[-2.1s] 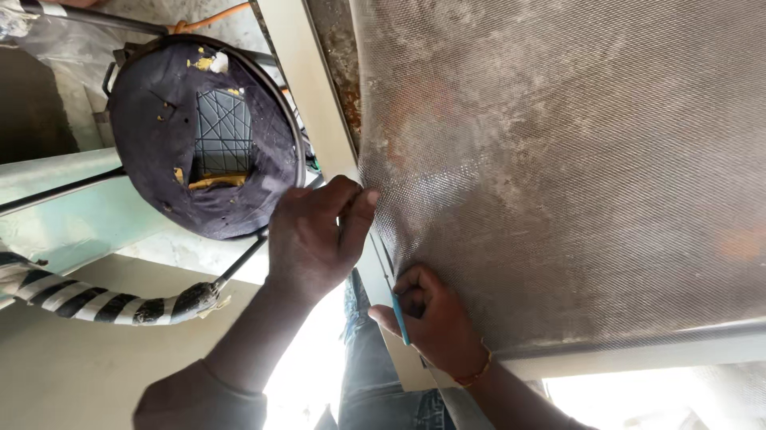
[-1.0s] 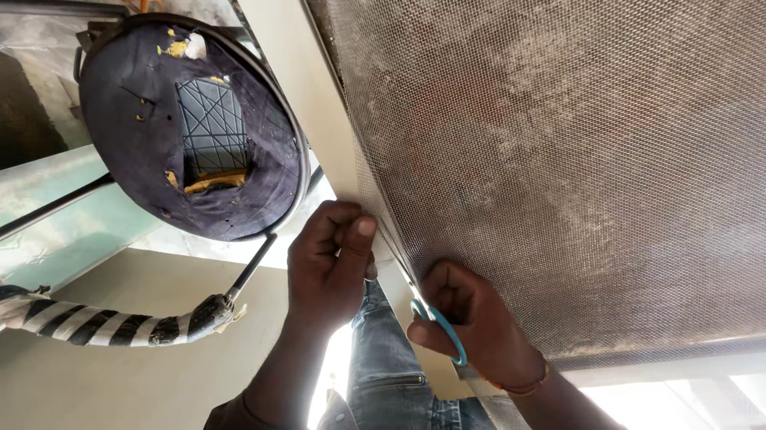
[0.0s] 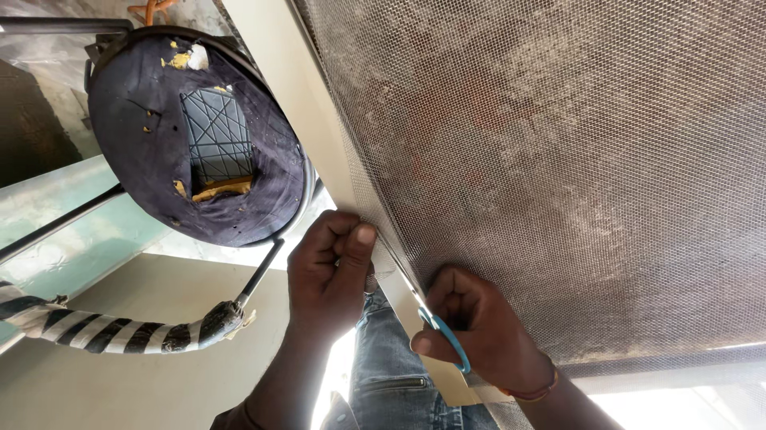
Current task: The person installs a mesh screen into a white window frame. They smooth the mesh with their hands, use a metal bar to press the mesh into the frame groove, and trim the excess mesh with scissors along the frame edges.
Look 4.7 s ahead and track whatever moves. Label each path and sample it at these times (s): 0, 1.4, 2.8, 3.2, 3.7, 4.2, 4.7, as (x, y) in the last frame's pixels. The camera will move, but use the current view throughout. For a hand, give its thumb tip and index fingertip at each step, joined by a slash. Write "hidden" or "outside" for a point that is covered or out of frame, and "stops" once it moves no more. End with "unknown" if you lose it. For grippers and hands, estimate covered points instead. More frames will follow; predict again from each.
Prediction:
blue-handled scissors: (426, 311) (403, 286) (401, 284) (405, 281) (400, 287) (404, 293) (416, 286)
short strip of wire mesh: (376, 257) (364, 258) (364, 257) (360, 253) (176, 134) hidden hidden
left hand: (365, 233)/(370, 241) (361, 230)/(370, 250) (357, 230)/(367, 246) (353, 230)/(361, 247) (411, 245)/(346, 211) (353, 175)/(351, 197) (347, 177)/(341, 209)
right hand: (420, 337)/(434, 316) (393, 320)/(413, 297) (396, 315)/(415, 297) (397, 312)/(416, 295) (383, 318)/(407, 295) (392, 327)/(413, 300) (416, 315)/(425, 296)

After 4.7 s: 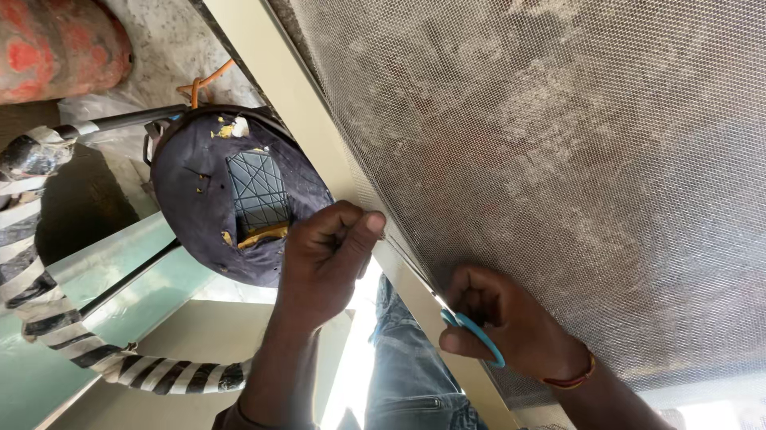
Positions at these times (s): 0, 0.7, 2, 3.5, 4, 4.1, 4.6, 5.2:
blue-handled scissors: (445, 311) (426, 299) (449, 306) (419, 274) (419, 275) (413, 270) (391, 250) (394, 242)
long strip of wire mesh: hidden hidden (368, 212) (367, 229) (363, 232) (363, 234) (369, 238) (372, 224)
left hand: (375, 221)/(372, 248) (367, 269)/(375, 234) (365, 215)/(361, 218) (354, 210)/(358, 220) (349, 213)/(354, 224) (350, 215)/(354, 226) (355, 220)/(361, 231) (358, 209)/(359, 221)
right hand: (448, 338)/(455, 320) (417, 330)/(432, 305) (446, 340)/(445, 312) (413, 302)/(429, 283) (416, 308)/(426, 285) (408, 304)/(425, 281) (383, 289)/(403, 259) (381, 277)/(406, 250)

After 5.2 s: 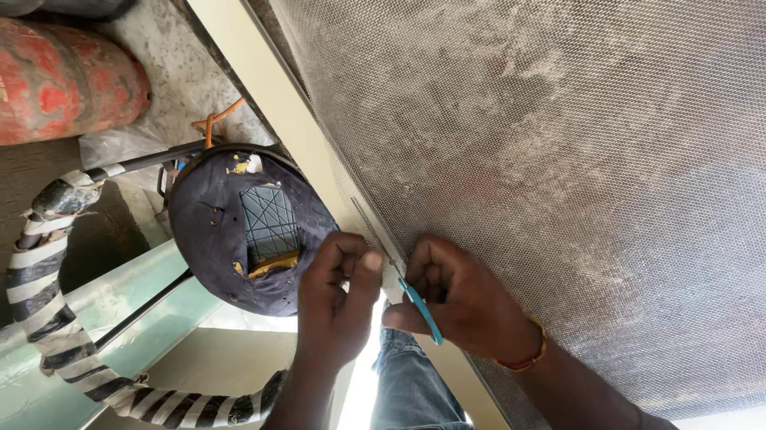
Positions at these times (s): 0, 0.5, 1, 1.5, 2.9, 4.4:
blue-handled scissors: (403, 282) (402, 281) (403, 279) (403, 280) (406, 266) (378, 237)
long strip of wire mesh: (383, 265) (368, 260) (366, 259) (359, 259) (336, 237) (323, 237)
left hand: (369, 252)/(370, 262) (354, 230)/(359, 255) (352, 231)/(357, 256) (346, 226)/(354, 246) (334, 184)/(343, 199) (316, 186)/(333, 201)
right hand: (392, 317)/(415, 289) (393, 322)/(414, 292) (396, 310)/(415, 288) (395, 306)/(416, 286) (397, 291)/(410, 276) (368, 259)/(385, 245)

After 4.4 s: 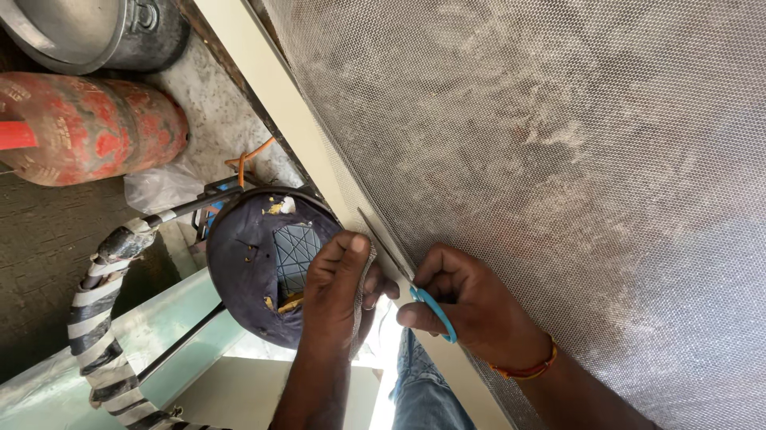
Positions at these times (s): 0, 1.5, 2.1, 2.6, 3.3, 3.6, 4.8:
blue-handled scissors: (414, 288) (389, 254) (388, 253) (380, 256) (367, 241) (361, 233) (361, 234)
long strip of wire mesh: (363, 287) (360, 224) (355, 222) (350, 221) (339, 211) (337, 209) (262, 274)
left hand: (357, 240)/(371, 252) (344, 202)/(355, 217) (336, 201)/(351, 218) (330, 200)/(344, 214) (322, 186)/(334, 200) (321, 186)/(331, 201) (269, 159)/(280, 147)
right hand: (406, 310)/(420, 294) (379, 282)/(398, 261) (377, 278)/(396, 262) (365, 276)/(388, 263) (350, 260)/(372, 249) (345, 254)/(368, 244) (347, 247)/(372, 232)

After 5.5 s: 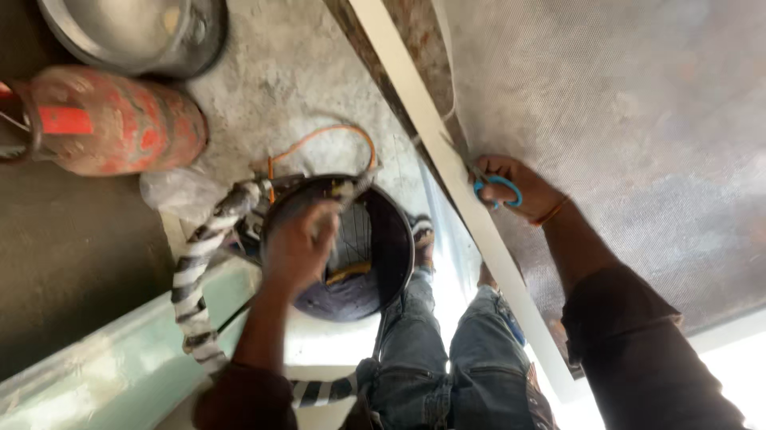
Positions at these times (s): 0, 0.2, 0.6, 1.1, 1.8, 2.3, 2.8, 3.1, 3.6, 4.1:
blue-handled scissors: (476, 183) (477, 180) (478, 187) (473, 180) (492, 176) (481, 163) (471, 149) stops
long strip of wire mesh: (356, 193) (373, 209) (385, 201) (394, 128) (421, 127) (441, 126) (445, 130) (439, 135) stops
left hand: (337, 220)/(336, 206) (353, 244)/(347, 227) (364, 244)/(359, 231) (388, 125)/(384, 120) (448, 101)/(439, 115) (435, 113)/(435, 137) (437, 118)/(442, 141) (430, 123)/(435, 145) stops
right hand: (482, 190)/(477, 184) (479, 192)/(471, 188) (476, 199)/(474, 189) (474, 195)/(471, 186) (503, 185)/(493, 185) (492, 164)/(480, 180) (477, 156)/(472, 164) stops

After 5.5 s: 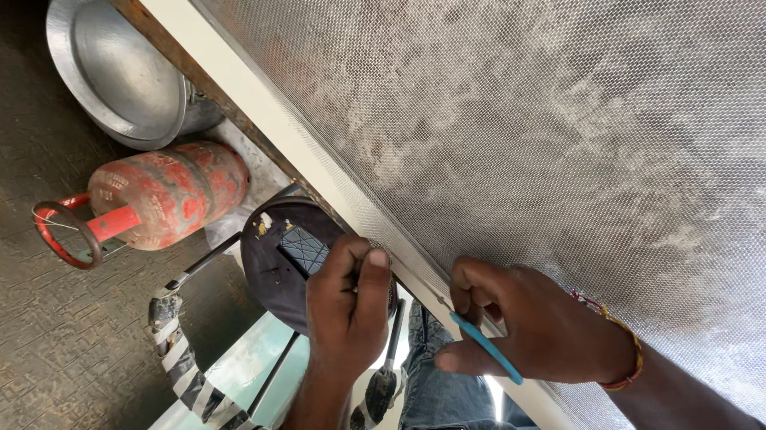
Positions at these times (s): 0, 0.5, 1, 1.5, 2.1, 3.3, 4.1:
blue-handled scissors: (454, 314) (427, 290) (425, 287) (426, 287) (428, 282) (429, 289) (400, 258)
long strip of wire mesh: (385, 253) (391, 280) (386, 277) (385, 272) (382, 275) (357, 270) (349, 267)
left hand: (378, 254)/(380, 272) (377, 259)/(381, 279) (374, 255)/(377, 273) (374, 252)/(377, 270) (368, 252)/(376, 266) (342, 204)/(351, 205) (338, 210)/(353, 224)
right hand: (448, 373)/(462, 319) (421, 345)/(447, 304) (419, 336)/(447, 298) (413, 326)/(450, 306) (417, 317)/(453, 296) (409, 320)/(412, 278) (383, 296)/(412, 263)

